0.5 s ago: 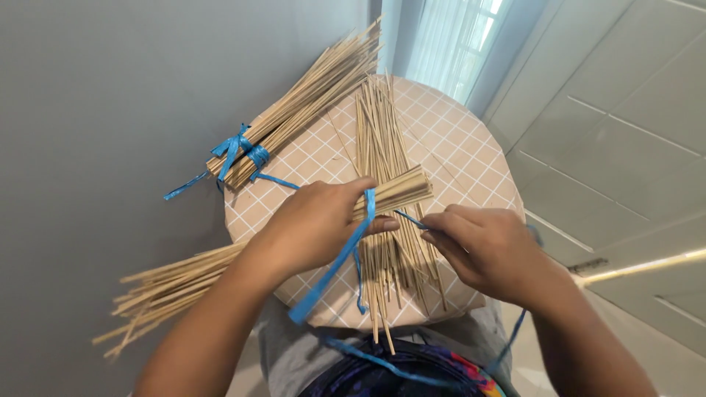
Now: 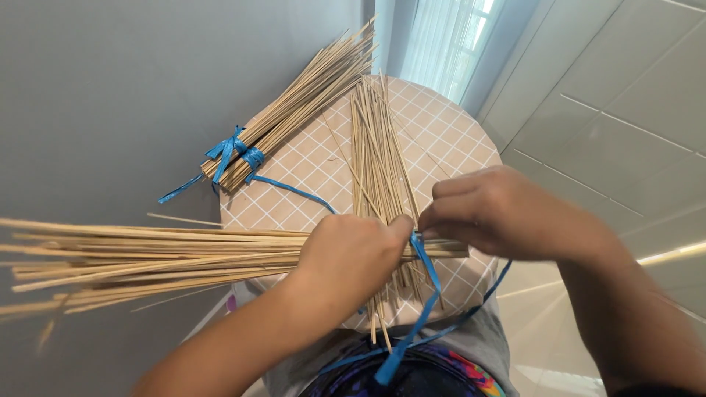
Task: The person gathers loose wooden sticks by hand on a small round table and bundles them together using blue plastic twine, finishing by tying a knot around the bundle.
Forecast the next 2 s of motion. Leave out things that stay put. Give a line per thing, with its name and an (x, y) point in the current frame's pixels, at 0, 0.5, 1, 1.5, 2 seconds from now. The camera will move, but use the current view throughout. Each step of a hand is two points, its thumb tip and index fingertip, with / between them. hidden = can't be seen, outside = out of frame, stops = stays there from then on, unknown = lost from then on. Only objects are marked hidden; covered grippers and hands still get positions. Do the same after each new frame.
bundle of wooden sticks: (254, 256) (269, 248) (236, 242) (266, 233) (242, 230)
blue plastic twine: (417, 240) (407, 246) (393, 215) (422, 257) (393, 177)
left hand: (387, 251)/(388, 232) (379, 258)/(380, 240) (364, 215)/(362, 217) (393, 249)/(389, 251) (364, 182)/(358, 186)
right hand: (426, 227)/(430, 232) (410, 244)/(399, 239) (423, 249)/(415, 241) (420, 231)/(425, 238) (402, 226)/(402, 224)

